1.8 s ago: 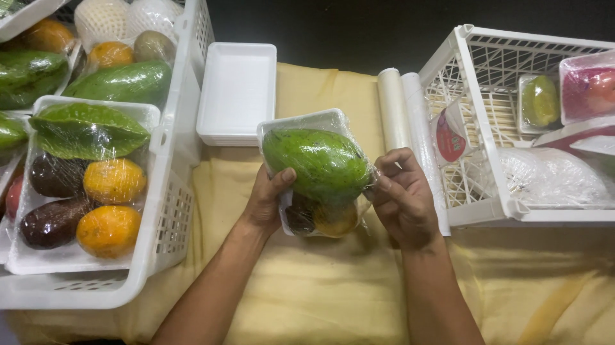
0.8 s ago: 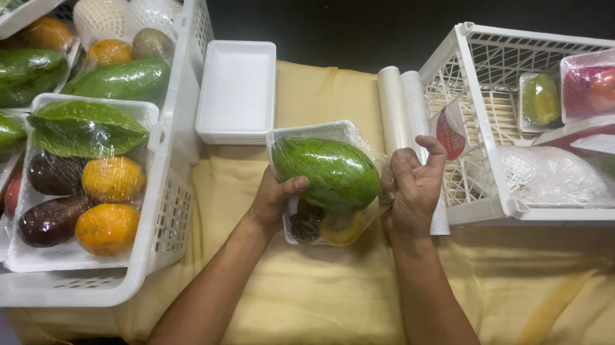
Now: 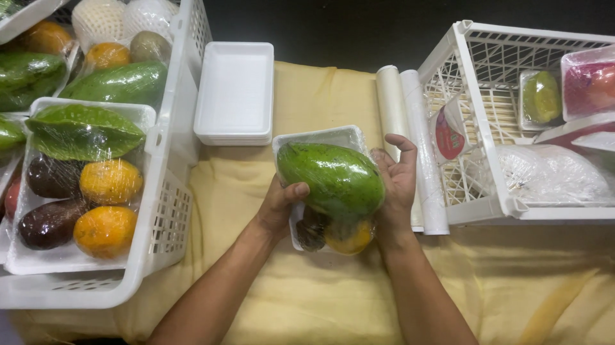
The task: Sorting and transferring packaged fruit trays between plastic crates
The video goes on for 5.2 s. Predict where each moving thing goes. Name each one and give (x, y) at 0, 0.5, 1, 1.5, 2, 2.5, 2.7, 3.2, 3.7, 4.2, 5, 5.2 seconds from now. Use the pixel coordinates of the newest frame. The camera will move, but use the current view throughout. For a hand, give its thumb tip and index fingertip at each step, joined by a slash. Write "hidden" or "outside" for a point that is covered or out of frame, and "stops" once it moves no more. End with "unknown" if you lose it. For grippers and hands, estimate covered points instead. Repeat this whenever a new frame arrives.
wrapped tray with green papaya, orange and avocado: (327, 190) (332, 191) (316, 179) (294, 163) (295, 164) (297, 166) (295, 163) (297, 161) (313, 170) (224, 109) outside outside
left hand: (318, 187)/(329, 151) (319, 178)/(330, 149) (288, 161)/(305, 135) (264, 157)/(272, 129) (263, 155)/(270, 129) (266, 154)/(277, 130) (265, 152)/(274, 128) (262, 148)/(268, 129) (266, 184)/(274, 137) outside/(74, 52) outside outside
right hand: (377, 155)/(388, 138) (365, 167)/(362, 154) (350, 162)/(348, 147) (350, 173)/(348, 172) (352, 167)/(349, 164) (354, 164)/(348, 154) (384, 151)/(339, 147) (368, 161)/(331, 148) (379, 223)/(364, 154) (269, 107)/(257, 77) outside outside

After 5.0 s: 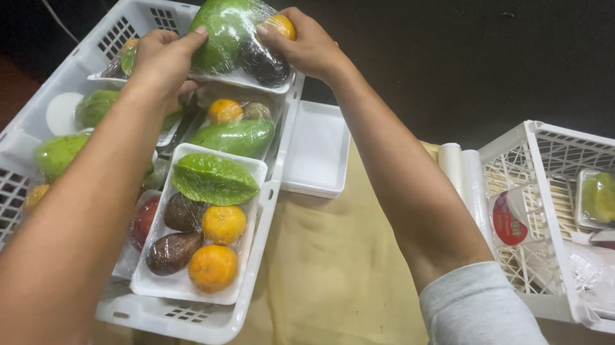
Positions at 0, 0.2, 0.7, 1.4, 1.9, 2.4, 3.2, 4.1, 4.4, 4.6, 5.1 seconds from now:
wrapped tray with green papaya, orange and avocado: (241, 46) (241, 48) (238, 51) (238, 49) (234, 59) stops
wrapped tray of two fruits in white foam netting: (581, 276) (581, 276) (581, 276) (581, 276) (581, 276) (609, 283) (597, 266) (588, 253) outside outside (609, 241)
left hand: (200, 31)/(188, 41) (203, 35)/(194, 46) (230, 63)/(196, 49) (340, 97)/(311, 39) outside/(611, 232) (609, 319)/(605, 275) outside/(603, 252) (602, 261)/outside outside outside (557, 193)/(593, 238)
right hand: (256, 31)/(269, 32) (258, 28)/(271, 22) (262, 48)/(276, 32) (416, 214)/(427, 156) outside outside outside outside outside outside outside

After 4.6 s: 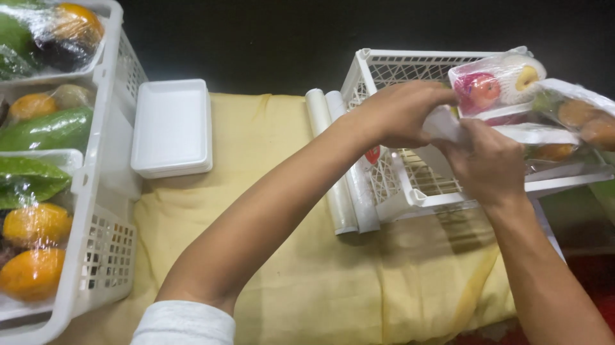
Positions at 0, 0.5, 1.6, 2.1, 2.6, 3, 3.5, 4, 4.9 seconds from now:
wrapped tray of two fruits in white foam netting: (442, 128) (416, 132) (273, 194) (275, 196) (271, 195) (264, 190) (264, 190) (263, 191) (271, 199)
left hand: (438, 138)/(455, 106) (315, 94)/(374, 129) (235, 212)/(227, 166) (235, 213)/(230, 165) (240, 218)/(228, 165) (234, 213)/(217, 158) (233, 212)/(217, 160) (229, 212)/(220, 165) (236, 215)/(245, 173)
right hand: (435, 140)/(462, 131) (420, 167)/(430, 170) (283, 179)/(287, 178) (310, 173)/(310, 174) (289, 189)/(292, 188) (315, 180)/(312, 182) (304, 188)/(304, 194) (306, 185)/(305, 198) (312, 177)/(306, 194)

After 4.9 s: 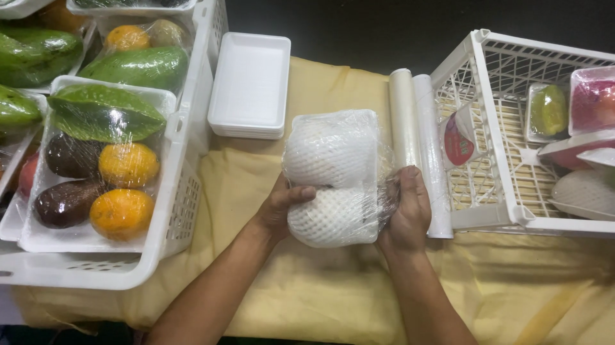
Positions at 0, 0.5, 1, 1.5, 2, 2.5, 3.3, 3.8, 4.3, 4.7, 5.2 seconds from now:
wrapped tray of two fruits in white foam netting: (332, 178) (329, 181) (331, 187) (325, 186) (342, 199) (346, 200) (325, 178) (316, 158) (351, 204) (356, 206) (358, 155)
left hand: (323, 193)/(331, 149) (313, 201)/(325, 155) (316, 202)/(329, 159) (303, 193)/(319, 156) (335, 213)/(340, 161) (343, 220)/(344, 157) (326, 189)/(320, 149) (262, 190)/(298, 127) (272, 148)/(332, 156) (318, 161)/(333, 160) (306, 159)/(318, 144)
right hand: (410, 168)/(399, 185) (383, 168)/(371, 184) (373, 178)/(360, 187) (359, 197)/(354, 200) (411, 173)/(389, 165) (407, 169)/(398, 172) (366, 181)/(356, 175) (385, 172)/(347, 165) (417, 160)/(367, 157) (426, 163)/(381, 154) (399, 169)/(374, 144)

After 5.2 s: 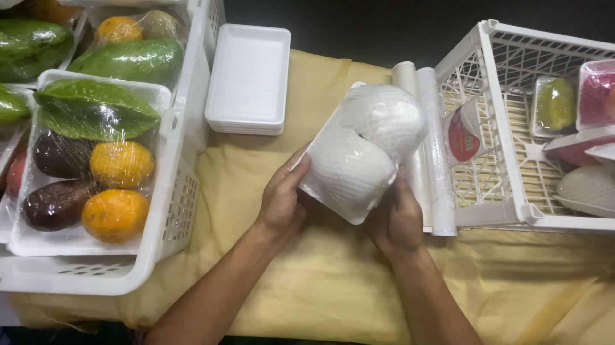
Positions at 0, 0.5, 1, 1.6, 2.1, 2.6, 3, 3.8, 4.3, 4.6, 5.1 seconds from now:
wrapped tray of two fruits in white foam netting: (360, 151) (342, 180) (328, 173) (335, 181) (330, 174) (320, 166) (325, 169) (316, 165) (326, 170) stops
left hand: (306, 156)/(318, 140) (339, 190)/(336, 149) (338, 178)/(322, 141) (341, 187)/(334, 147) (328, 179)/(326, 146) (324, 172)/(315, 137) (337, 184)/(315, 140) (317, 177)/(310, 136) (336, 194)/(312, 145) (333, 188)/(312, 143) (334, 179)/(317, 143)
right hand: (403, 166)/(376, 140) (382, 175)/(356, 166) (377, 182)/(371, 187) (376, 176)/(373, 175) (372, 179)/(365, 182) (369, 186)/(370, 181) (368, 183)/(368, 182) (370, 196)/(367, 191) (366, 189)/(361, 189) (382, 184)/(377, 188) (389, 182)/(401, 164)

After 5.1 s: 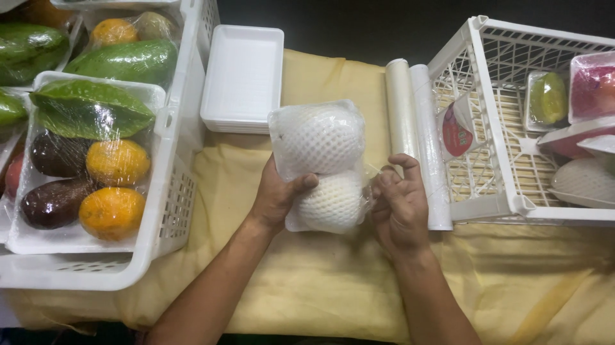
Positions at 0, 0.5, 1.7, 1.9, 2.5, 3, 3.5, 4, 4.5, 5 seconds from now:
wrapped tray of two fruits in white foam netting: (320, 166) (322, 165) (329, 174) (333, 181) (335, 184) (327, 176) (341, 191) (345, 197) stops
left hand: (328, 174)/(312, 140) (330, 169)/(316, 137) (334, 186)/(320, 148) (337, 198)/(323, 153) (336, 197)/(334, 152) (320, 170)/(326, 144) (347, 201)/(339, 155) (351, 214)/(341, 158) (347, 222)/(342, 160) (347, 217)/(338, 156)
right hand: (384, 177)/(395, 159) (398, 170)/(409, 161) (392, 168)/(401, 161) (381, 170)/(388, 164) (362, 175)/(357, 157) (347, 192)/(349, 162) (401, 170)/(390, 158) (407, 167)/(401, 171) (425, 164)/(414, 166) (416, 154)/(409, 163)

